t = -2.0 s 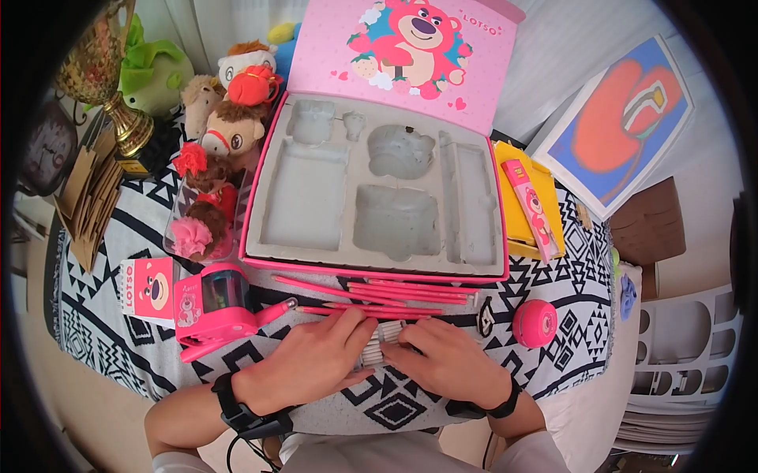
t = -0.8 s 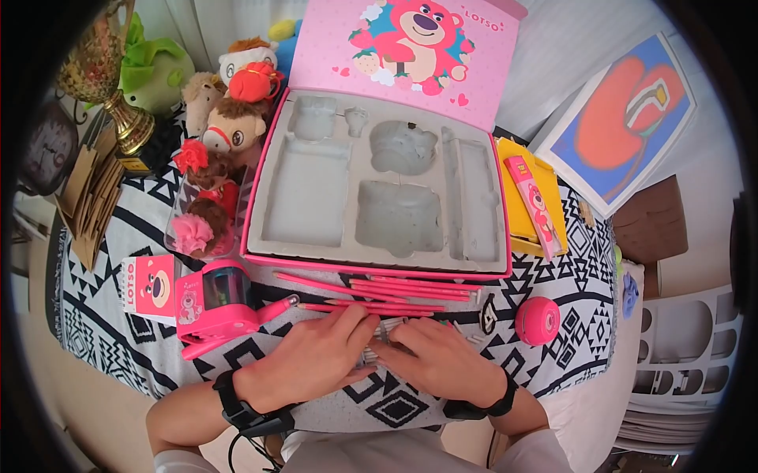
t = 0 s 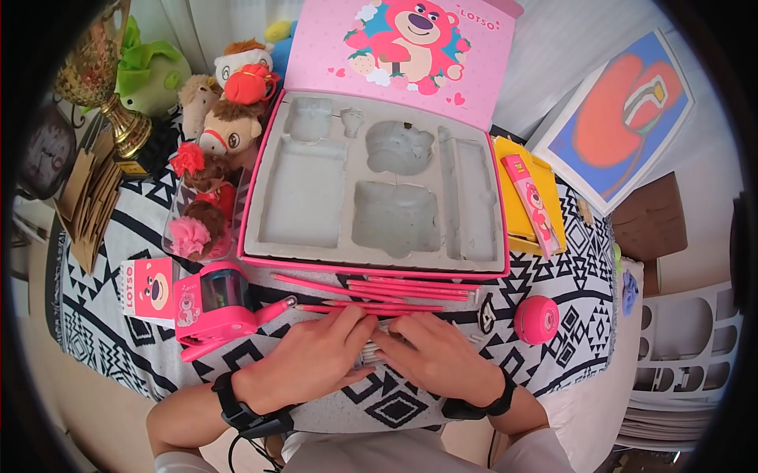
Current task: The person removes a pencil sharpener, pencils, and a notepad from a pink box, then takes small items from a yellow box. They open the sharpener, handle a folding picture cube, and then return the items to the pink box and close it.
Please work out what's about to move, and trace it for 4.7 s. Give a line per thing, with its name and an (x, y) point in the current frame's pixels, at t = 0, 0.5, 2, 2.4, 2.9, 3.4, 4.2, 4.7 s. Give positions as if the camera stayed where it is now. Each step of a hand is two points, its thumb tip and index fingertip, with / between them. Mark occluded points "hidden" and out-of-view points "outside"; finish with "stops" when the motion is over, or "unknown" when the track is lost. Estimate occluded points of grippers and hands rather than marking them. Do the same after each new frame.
right hand: (398, 359)/(380, 333) (396, 363)/(377, 337) (381, 366)/(375, 333) (383, 369)/(377, 335) (383, 366)/(379, 333) (386, 367)/(382, 333) (394, 372)/(390, 355) (393, 370)/(386, 347)

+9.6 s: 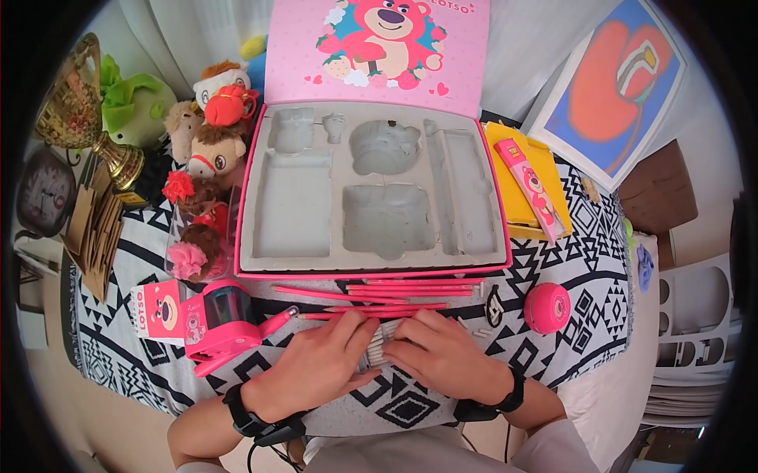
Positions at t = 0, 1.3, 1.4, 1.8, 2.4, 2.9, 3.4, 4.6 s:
right hand: (405, 361)/(396, 351) (410, 346)/(397, 329) (448, 317)/(445, 294) (494, 329)/(504, 319) (508, 310)/(514, 298) (493, 311)/(499, 300) (501, 313)/(503, 304) (417, 374)/(411, 365)

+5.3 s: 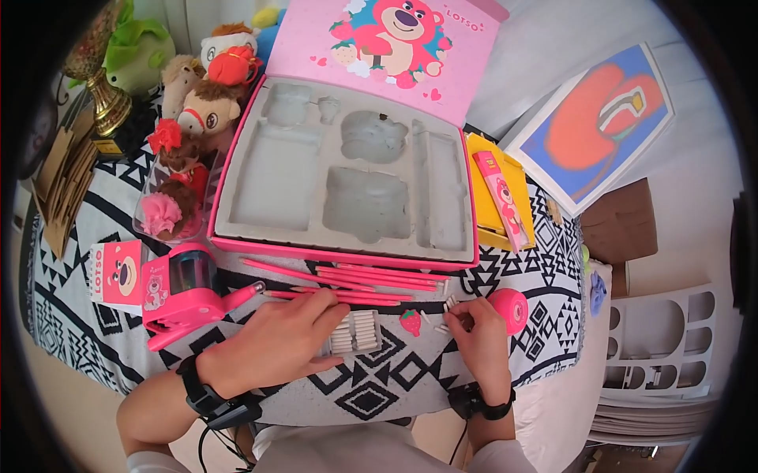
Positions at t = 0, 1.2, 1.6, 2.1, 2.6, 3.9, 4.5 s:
right hand: (450, 317)/(457, 314) (376, 346)/(374, 335) (377, 350)/(373, 340) (455, 313)/(460, 307) (455, 311)/(458, 306) (393, 357)/(378, 338) (455, 312)/(460, 299)

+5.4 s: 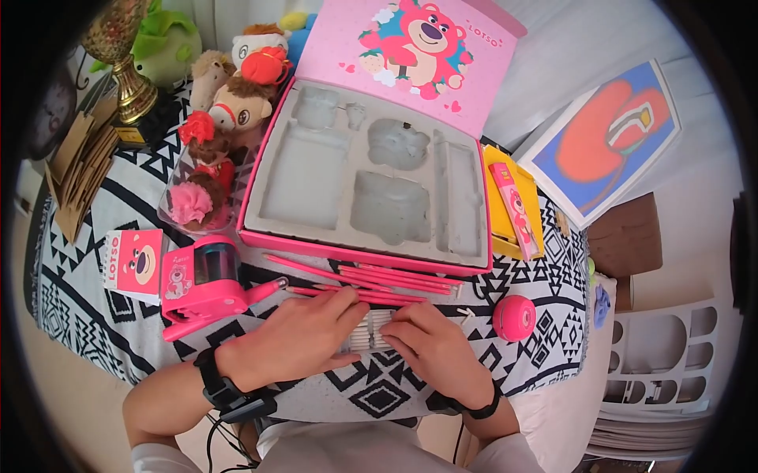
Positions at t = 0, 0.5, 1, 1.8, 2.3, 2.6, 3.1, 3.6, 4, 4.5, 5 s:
small white eraser refill: (463, 311) (463, 311) (463, 311) (464, 310) (446, 312) (434, 308) hidden hidden hidden hidden hidden
right hand: (392, 343)/(388, 330) (393, 343)/(391, 331) (466, 318)/(472, 302) (478, 317)/(474, 306) (462, 317)/(449, 306) (437, 316)/(430, 300) (396, 332)/(390, 321) (391, 335)/(390, 325) (393, 341)/(393, 329) (413, 317)/(409, 304) (402, 323)/(398, 308)

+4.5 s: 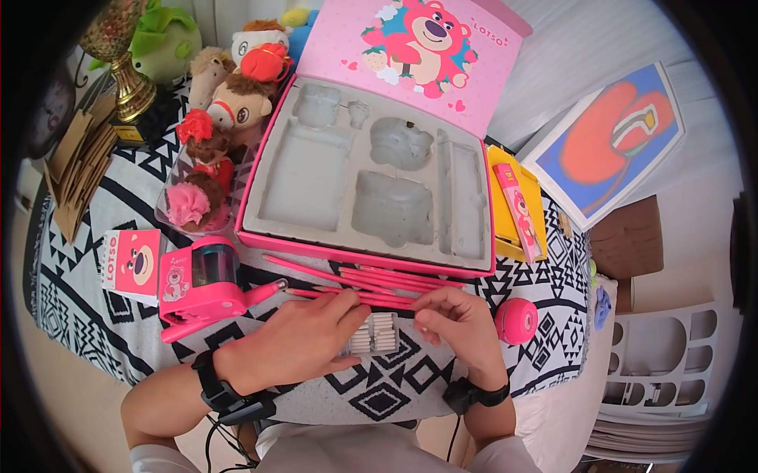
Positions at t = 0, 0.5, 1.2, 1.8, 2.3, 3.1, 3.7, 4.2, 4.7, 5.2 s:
right hand: (414, 321)/(411, 307) (403, 327)/(399, 311) (390, 334)/(383, 317) (463, 322)/(468, 307) (464, 326)/(469, 314) (394, 333)/(393, 322) (420, 324)/(423, 314) (446, 328)/(451, 319) (393, 331)/(393, 320) (395, 332)/(392, 320)

